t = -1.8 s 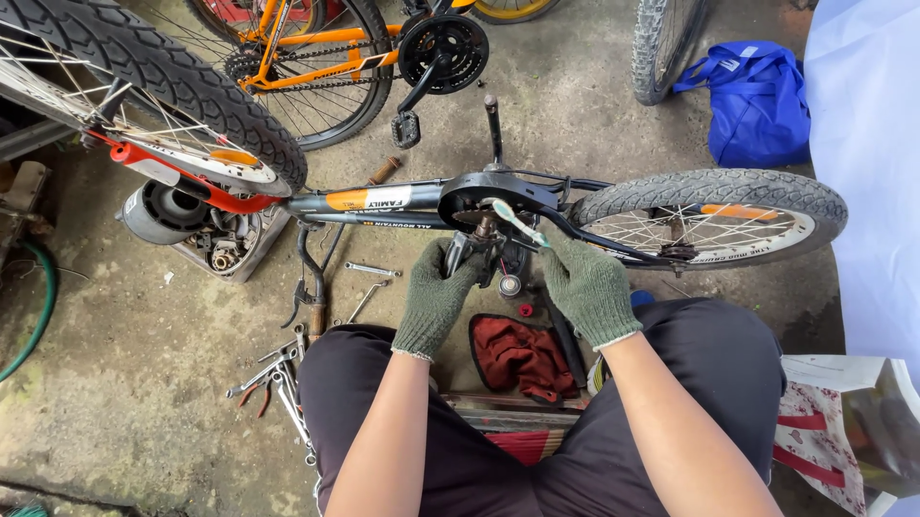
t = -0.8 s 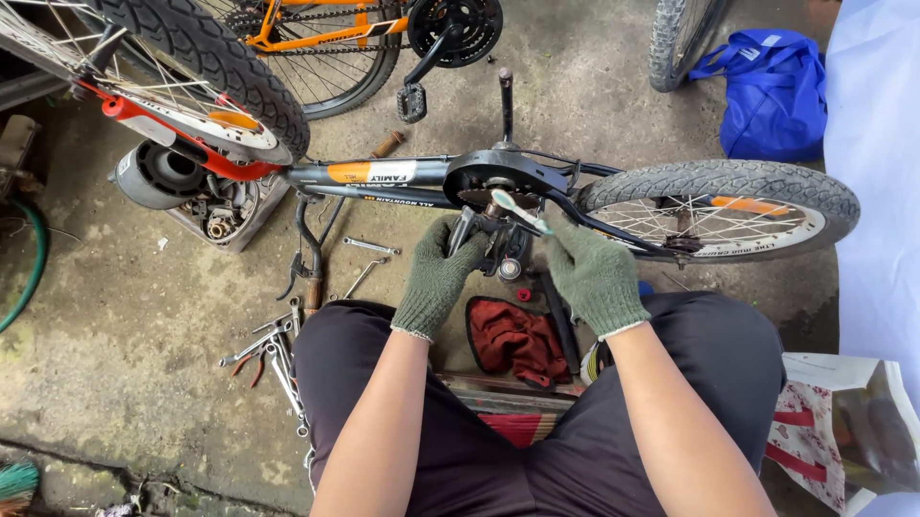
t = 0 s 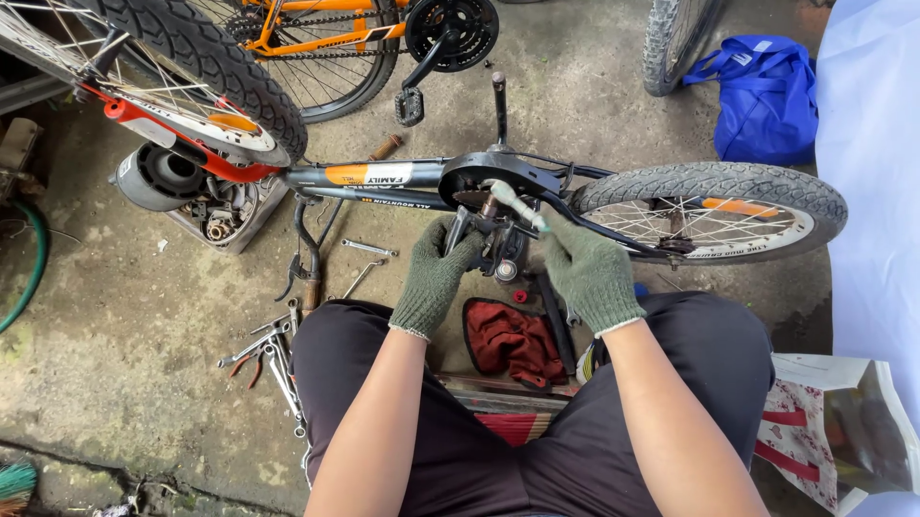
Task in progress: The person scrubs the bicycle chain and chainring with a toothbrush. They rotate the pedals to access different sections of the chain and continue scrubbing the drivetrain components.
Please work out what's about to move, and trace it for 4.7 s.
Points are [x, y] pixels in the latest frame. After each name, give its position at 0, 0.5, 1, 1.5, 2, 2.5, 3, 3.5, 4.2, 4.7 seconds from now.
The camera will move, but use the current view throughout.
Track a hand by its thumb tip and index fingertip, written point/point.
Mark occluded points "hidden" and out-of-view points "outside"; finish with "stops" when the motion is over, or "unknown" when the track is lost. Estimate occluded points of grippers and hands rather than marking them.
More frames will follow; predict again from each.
white and teal toothbrush: [523, 210] [538, 197] [527, 204] [521, 213] [525, 210] [512, 224] [511, 217] [515, 206] [510, 218] [519, 205]
grey bicycle pedal: [471, 234] [477, 236] [478, 244] [479, 246] [476, 249] [471, 249] [476, 252] [472, 253] [467, 247] [476, 253]
left hand: [486, 234]/[474, 236] [484, 230]/[474, 233] [464, 224]/[458, 211] [458, 218]/[464, 205] [457, 226]/[474, 215] [455, 227]/[473, 219] [460, 230]/[481, 227] [456, 228]/[477, 220] [449, 226]/[468, 221] [455, 225]/[473, 209]
right hand: [553, 237]/[548, 213] [557, 233]/[556, 210] [550, 239]/[546, 214] [538, 241]/[538, 212] [534, 245]/[537, 219] [527, 253]/[528, 228] [527, 248]/[526, 225] [532, 242]/[532, 217] [519, 251]/[523, 229] [534, 243]/[535, 223]

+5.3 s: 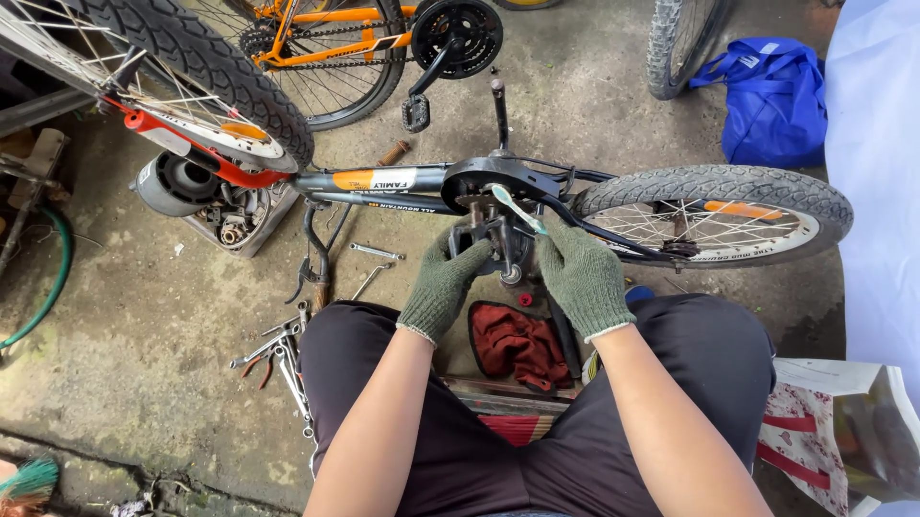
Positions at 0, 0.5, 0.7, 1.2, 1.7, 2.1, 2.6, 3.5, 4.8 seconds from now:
white and teal toothbrush: [520, 211] [507, 224] [505, 226] [502, 228] [501, 227] [533, 208] [525, 210] [521, 218] [512, 225]
grey bicycle pedal: [477, 244] [472, 246] [474, 246] [470, 244] [471, 245] [473, 246] [463, 244] [469, 242] [450, 233]
left hand: [489, 243]/[476, 217] [493, 239]/[477, 218] [498, 242]/[481, 220] [495, 244]/[473, 221] [497, 242]/[477, 221] [495, 242]/[475, 220] [483, 233]/[465, 213] [494, 242]/[478, 218] [476, 232]/[457, 206]
right hand: [541, 244]/[542, 221] [531, 251]/[531, 232] [528, 252]/[529, 231] [528, 256]/[527, 234] [528, 253]/[524, 235] [539, 238]/[543, 221] [537, 246]/[541, 219] [529, 258]/[531, 238] [532, 262]/[529, 242]

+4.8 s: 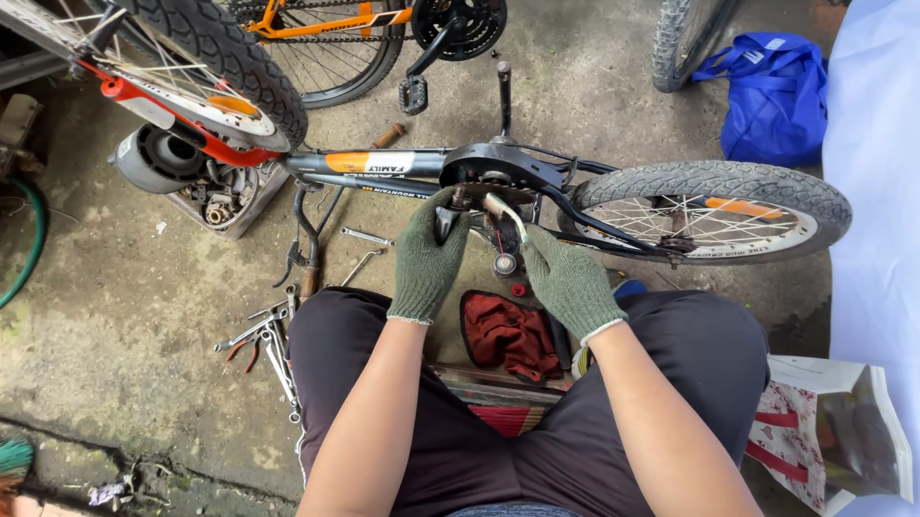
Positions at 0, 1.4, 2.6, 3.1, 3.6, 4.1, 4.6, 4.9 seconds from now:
white and teal toothbrush: [512, 214] [505, 223] [529, 224] [519, 222] [533, 216] [515, 215] [528, 212] [520, 223]
grey bicycle pedal: [448, 220] [437, 219] [465, 225] [452, 224] [475, 233] [472, 231] [475, 235] [457, 227]
left hand: [476, 220]/[457, 192] [459, 220]/[445, 193] [493, 225]/[477, 200] [477, 224]/[462, 198] [496, 237]/[484, 211] [497, 232]/[483, 206] [504, 238]/[489, 211] [490, 226]/[474, 200]
right hand: [531, 253]/[529, 232] [519, 261]/[521, 239] [546, 256]/[545, 243] [532, 259]/[533, 241] [542, 251]/[549, 229] [522, 262]/[528, 233] [531, 258]/[537, 232] [532, 258]/[533, 239]

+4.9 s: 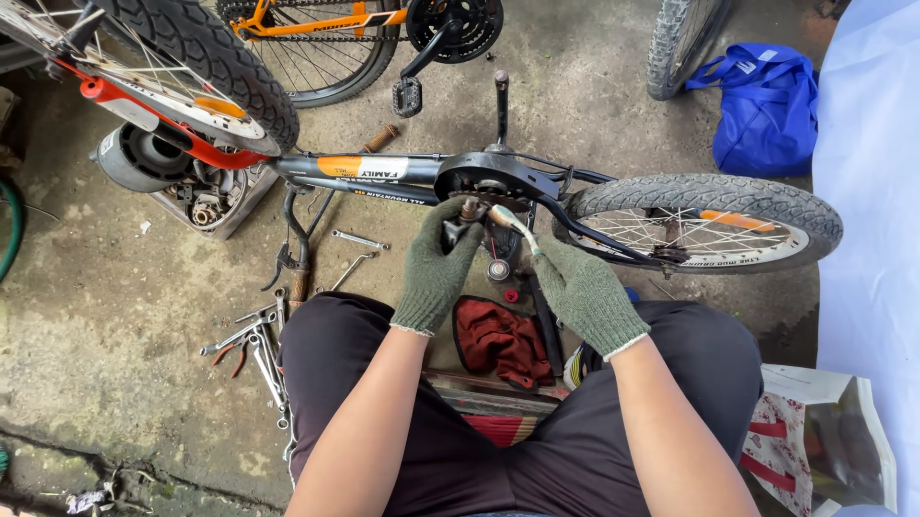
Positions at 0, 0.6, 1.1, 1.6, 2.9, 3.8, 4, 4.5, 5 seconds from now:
grey bicycle pedal: [457, 230] [467, 233] [459, 229] [455, 227] [478, 240] [461, 230] [460, 229] [453, 226] [465, 235]
left hand: [490, 228]/[474, 202] [496, 234]/[480, 206] [483, 229]/[470, 204] [479, 227]/[465, 200] [497, 247]/[486, 224] [481, 231]/[469, 209] [479, 232]/[467, 209] [473, 228]/[461, 204] [483, 237]/[471, 215]
right hand: [533, 261]/[532, 241] [528, 261]/[515, 241] [533, 273]/[515, 240] [532, 254]/[522, 229] [522, 268]/[513, 253] [516, 266]/[512, 250] [522, 248]/[523, 230] [526, 256]/[520, 236] [515, 259]/[514, 238]

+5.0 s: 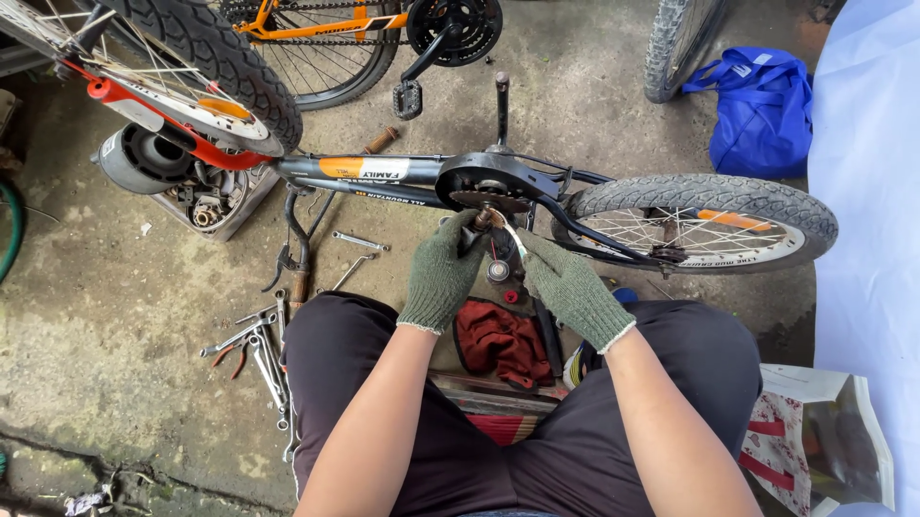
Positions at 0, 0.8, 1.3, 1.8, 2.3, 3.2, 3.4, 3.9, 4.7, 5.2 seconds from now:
left hand: [488, 238]/[476, 216] [501, 248]/[492, 222] [503, 248]/[496, 221] [486, 232]/[473, 209] [492, 235]/[482, 211] [502, 250]/[491, 226] [495, 243]/[484, 221] [492, 240]/[480, 222] [497, 247]/[482, 231] [498, 252]/[485, 231]

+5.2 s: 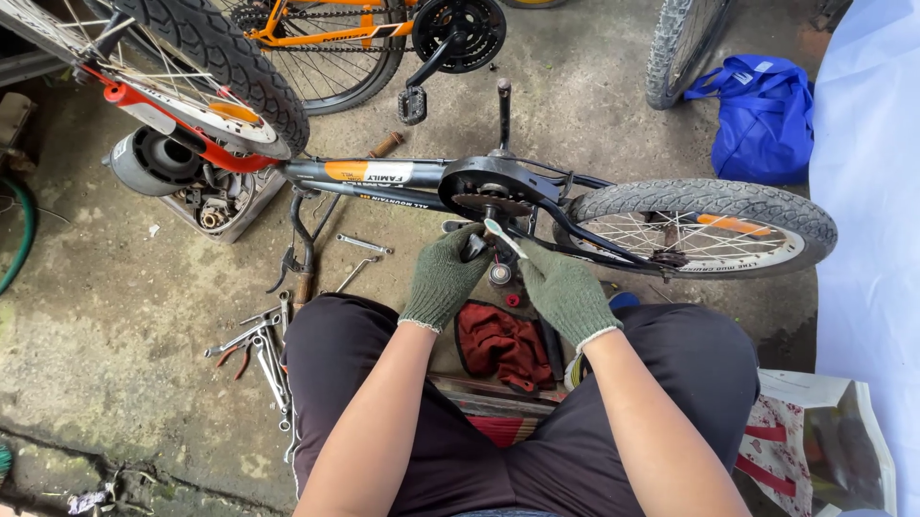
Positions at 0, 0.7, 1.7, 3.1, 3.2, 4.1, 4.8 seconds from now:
white and teal toothbrush: [506, 238] [494, 250] [527, 233] [525, 240] [529, 238] [564, 235] [551, 225]
grey bicycle pedal: [476, 246] [467, 246] [440, 255] hidden hidden hidden hidden
left hand: [493, 253]/[481, 233] [483, 250]/[476, 227] [452, 267]/[442, 244] [465, 282]/[452, 265] [481, 270]/[466, 247] [547, 245]/[537, 236] [521, 223]/[515, 233]
right hand: [525, 269]/[517, 244] [512, 277]/[511, 251] [541, 256]/[539, 240] [538, 260]/[538, 245] [540, 269]/[542, 257] [557, 249]/[567, 235] [559, 253]/[562, 234]

